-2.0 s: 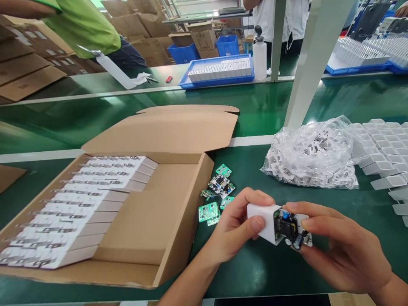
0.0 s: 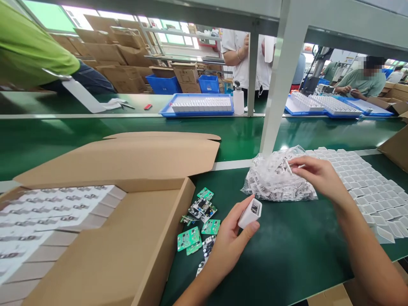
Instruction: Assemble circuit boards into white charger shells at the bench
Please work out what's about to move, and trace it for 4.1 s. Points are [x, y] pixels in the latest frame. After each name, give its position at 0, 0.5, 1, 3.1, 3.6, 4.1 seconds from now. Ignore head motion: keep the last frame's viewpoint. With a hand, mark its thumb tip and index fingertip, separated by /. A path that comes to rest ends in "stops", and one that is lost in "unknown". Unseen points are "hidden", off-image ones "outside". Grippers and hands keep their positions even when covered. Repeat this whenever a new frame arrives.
white charger shell: [250, 213] [251, 219] [250, 223] [233, 212] hidden hidden
circuit board with components: [255, 207] [261, 215] hidden hidden hidden hidden
small white plastic end cap: [290, 167] [267, 209] [263, 219] hidden hidden hidden
left hand: [258, 217]/[256, 197] [260, 228]/[258, 199] [262, 236]/[262, 205] [241, 218]/[245, 200] unknown
right hand: [289, 168]/[285, 165] [274, 205]/[265, 209] [274, 218]/[264, 225] [244, 183]/[228, 181] outside outside

